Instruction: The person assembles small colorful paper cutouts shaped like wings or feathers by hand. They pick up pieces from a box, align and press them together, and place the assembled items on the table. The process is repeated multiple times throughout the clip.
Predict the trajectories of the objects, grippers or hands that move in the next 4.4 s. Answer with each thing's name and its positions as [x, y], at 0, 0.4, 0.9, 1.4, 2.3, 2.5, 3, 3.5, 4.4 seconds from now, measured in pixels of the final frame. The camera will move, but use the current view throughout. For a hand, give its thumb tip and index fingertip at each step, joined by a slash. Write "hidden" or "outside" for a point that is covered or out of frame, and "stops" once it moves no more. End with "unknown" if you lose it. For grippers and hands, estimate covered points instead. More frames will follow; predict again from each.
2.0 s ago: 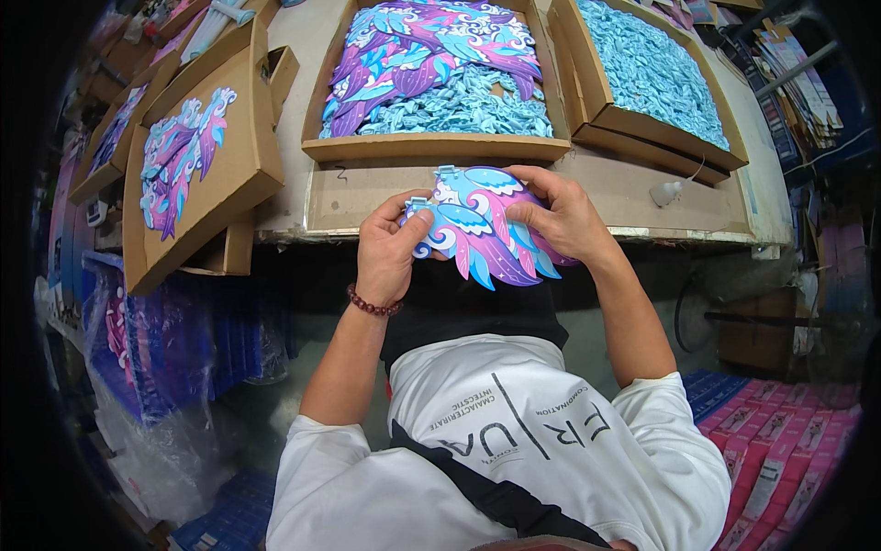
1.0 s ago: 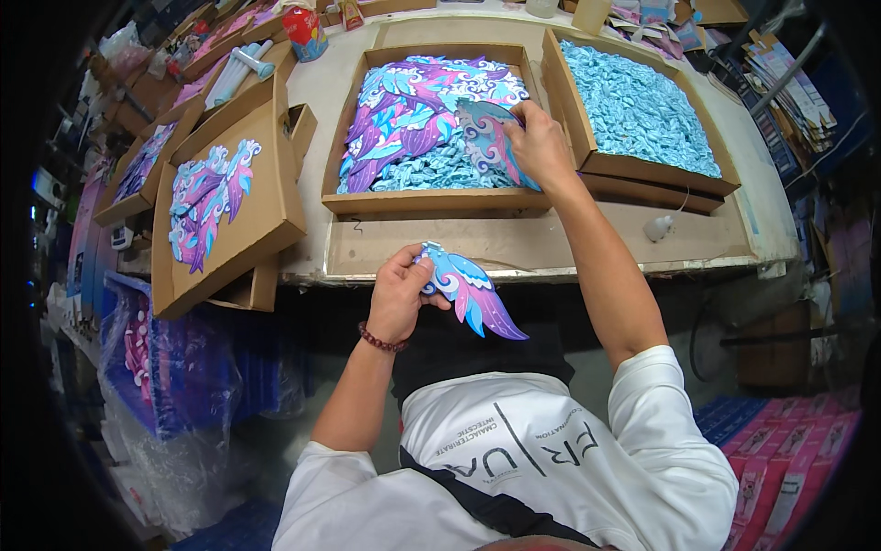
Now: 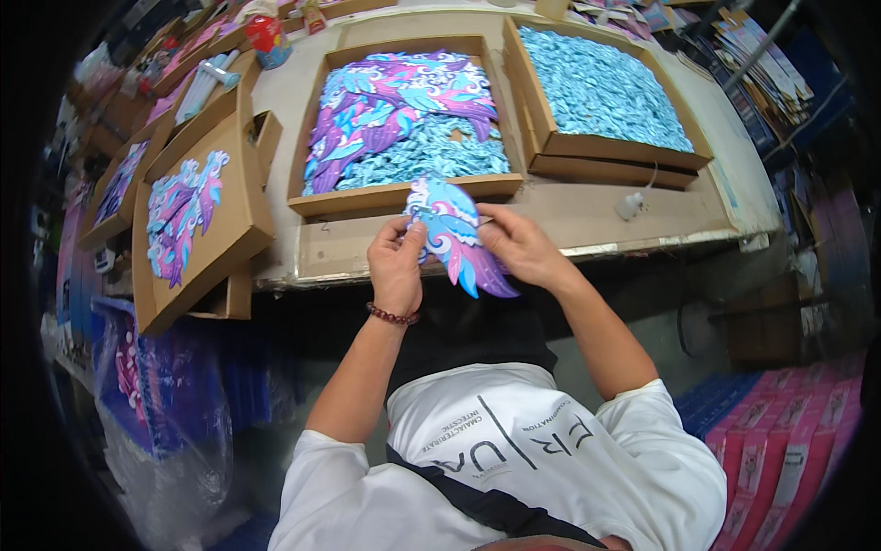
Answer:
small stack of purple and blue paper wings: [454, 231] [521, 236] [564, 230] [559, 231] [697, 255] [685, 233] [677, 225] [685, 224] [685, 224]
left hand: [420, 226]/[418, 219] [423, 222]/[426, 210] [150, 499]/[267, 535] [135, 462]/[231, 509] [433, 222]/[435, 249] [439, 230]/[440, 253] [442, 236]/[438, 258] [445, 172]/[423, 186] [436, 158]/[433, 149]
right hand: [476, 232]/[472, 213] [537, 243]/[538, 219] [576, 230]/[580, 212] [573, 236]/[578, 215] [709, 262]/[710, 242] [696, 239]/[696, 223] [700, 225]/[705, 217] [652, 236]/[650, 227] [449, 114]/[444, 94]

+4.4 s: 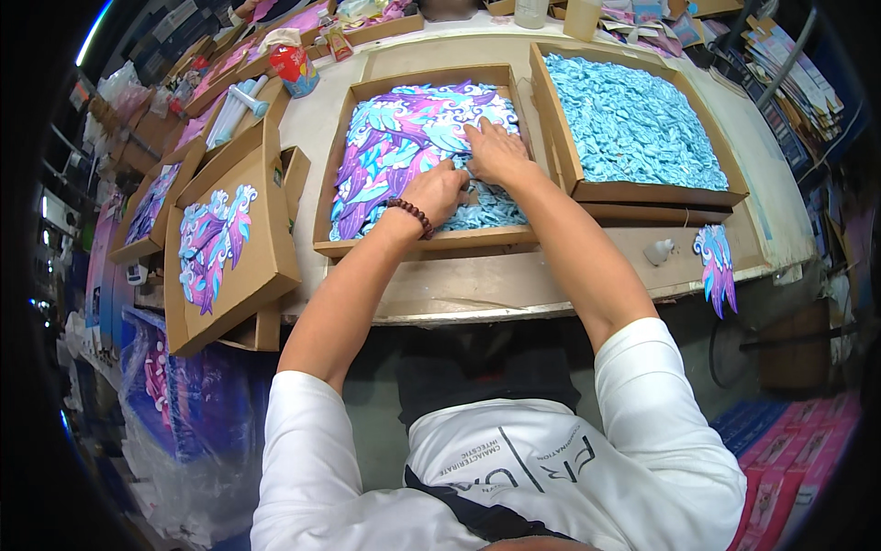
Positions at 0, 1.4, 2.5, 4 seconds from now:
purple and blue paper wing: [475, 142] [494, 272] [495, 305] [499, 315]
small light blue plastic clip: hidden [433, 235] [472, 285] [477, 293]
left hand: [463, 198]/[460, 189] [425, 236]/[432, 226] [465, 298]/[473, 283] [468, 303]/[475, 290]
right hand: [477, 151]/[471, 129] [495, 257]/[489, 236] [487, 290]/[489, 279] [483, 304]/[484, 290]

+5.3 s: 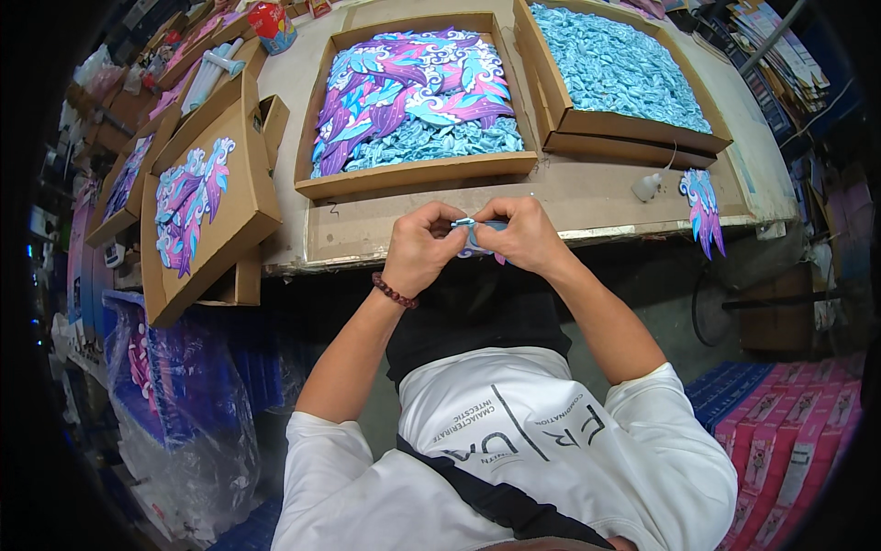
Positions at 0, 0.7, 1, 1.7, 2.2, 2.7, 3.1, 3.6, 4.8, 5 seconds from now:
purple and blue paper wing: [485, 240] [499, 236] [549, 236] [543, 242] [525, 238] [559, 242] [699, 206] [685, 197] [696, 204] [696, 204]
purple and blue paper wing: hidden hidden hidden hidden hidden hidden hidden hidden [515, 148] [527, 161]
small light blue plastic clip: [464, 222] [459, 208] [518, 202] [519, 195] [501, 199] [538, 197] hidden hidden hidden hidden
left hand: [464, 231]/[462, 221] [458, 216]/[461, 206] [478, 199]/[489, 193] [513, 204]/[525, 203] [494, 197]/[506, 196] [469, 192]/[479, 186] [444, 183]/[454, 175] [433, 181]/[441, 177] [483, 128]/[489, 124] [452, 98]/[461, 88]
right hand: [475, 232]/[476, 227] [516, 228]/[509, 219] [567, 232]/[559, 222] [558, 242]/[555, 229] [545, 248]/[547, 231] [590, 239]/[587, 223] [722, 204]/[723, 198] [695, 194]/[702, 190] [512, 154]/[520, 104] [535, 158]/[538, 128]

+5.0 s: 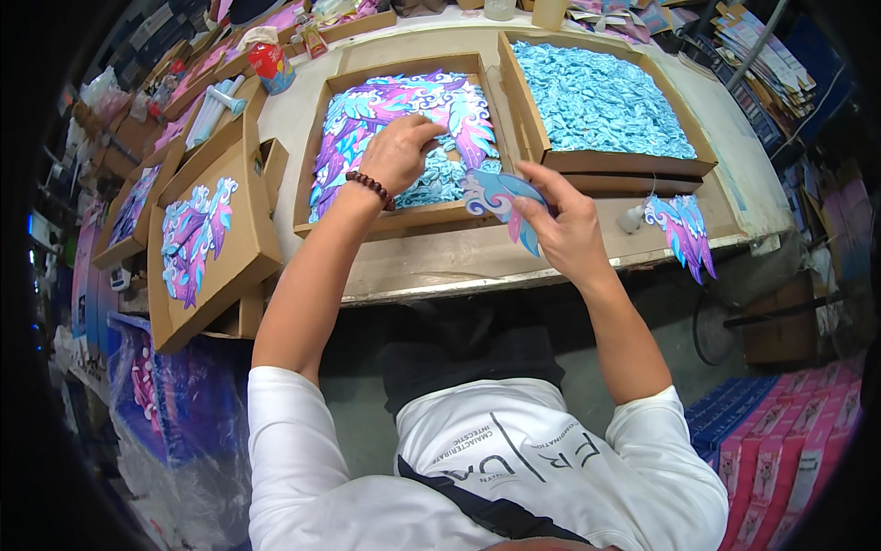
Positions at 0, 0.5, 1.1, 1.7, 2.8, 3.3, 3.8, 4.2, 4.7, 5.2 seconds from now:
purple and blue paper wing: [507, 205] [524, 246] [501, 270] [500, 276] [506, 280] [504, 281] [503, 279] [502, 279] [500, 274] [501, 272]
small light blue plastic clip: hidden hidden [460, 224] [474, 239] [480, 249] [480, 252] [482, 253] [485, 254] [475, 243] [477, 248]
left hand: [438, 145]/[446, 134] [421, 159]/[422, 157] [457, 217]/[461, 208] [463, 238]/[472, 236] [470, 258]/[478, 247] [472, 261]/[481, 253] [474, 260]/[478, 253] [474, 262]/[477, 255] [476, 257]/[480, 240] [478, 258]/[481, 246]
right hand: [514, 202]/[516, 172] [527, 229]/[521, 210] [492, 248]/[489, 235] [489, 256]/[487, 241] [494, 260]/[495, 247] [489, 260]/[492, 253] [487, 262]/[491, 256] [483, 263]/[493, 258] [490, 258]/[487, 247] [491, 255]/[492, 258]

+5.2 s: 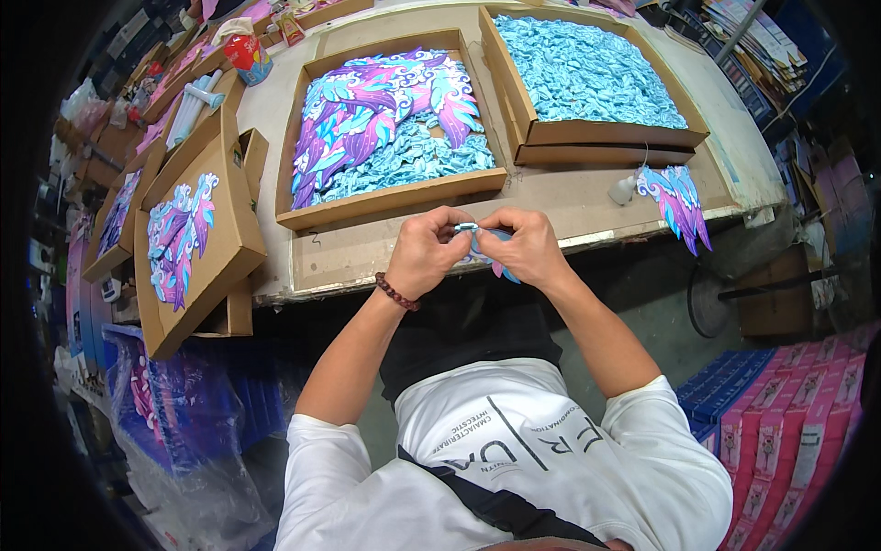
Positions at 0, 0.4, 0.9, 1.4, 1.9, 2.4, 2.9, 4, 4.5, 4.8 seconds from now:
purple and blue paper wing: [491, 249] [487, 244] [491, 256] [486, 255] [487, 247] [584, 244] [664, 193] [673, 202] stops
purple and blue paper wing: hidden hidden hidden hidden hidden hidden hidden [420, 121] [558, 245] [551, 258]
small light blue plastic clip: [465, 226] [451, 220] [458, 214] [456, 212] [449, 206] [555, 213] hidden hidden hidden hidden
left hand: [466, 236]/[469, 223] [458, 230]/[462, 219] [453, 223]/[462, 212] [450, 220]/[461, 208] [446, 218]/[453, 202] [426, 215]/[434, 200] [394, 157]/[399, 151] [426, 135]/[428, 127] [483, 207]/[485, 209] [432, 150]/[448, 145]
right hand: [480, 232]/[481, 236] [494, 214]/[489, 209] [485, 231]/[481, 219] [481, 235]/[478, 220] [495, 232]/[492, 217] [605, 226]/[595, 216] [683, 185]/[685, 180] [615, 218]/[609, 207] [586, 227]/[571, 218] [570, 236]/[559, 218]

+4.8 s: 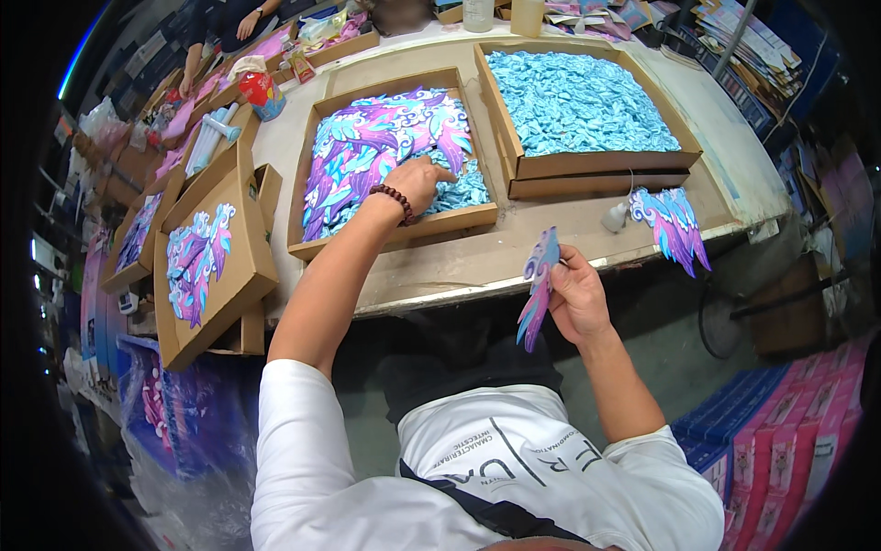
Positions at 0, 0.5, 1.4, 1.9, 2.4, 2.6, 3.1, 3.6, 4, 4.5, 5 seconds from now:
purple and blue paper wing: [540, 287] [514, 280] [490, 280] [495, 281] [495, 286] [493, 284] [493, 283] [488, 278] [494, 284] stops
small light blue plastic clip: hidden [446, 191] [470, 255] [471, 258] [474, 260] [474, 263] [475, 262] [476, 265] [472, 261] stops
left hand: [432, 186]/[447, 181] [440, 189]/[449, 185] [463, 250]/[472, 251] [464, 267]/[472, 255] [467, 267]/[478, 257] [466, 270]/[478, 260] [465, 270]/[478, 260] [467, 272]/[475, 262] [466, 270]/[472, 257] [475, 270]/[476, 261] [471, 270]/[473, 254]
right hand: [557, 265]/[547, 248] [517, 253]/[512, 246] [488, 265]/[490, 253] [493, 265]/[495, 255] [481, 273]/[486, 262] [482, 273]/[486, 260] [482, 273]/[487, 262] [479, 273]/[487, 261] [487, 270]/[485, 265] [486, 271]/[486, 266] [492, 265]/[490, 261]

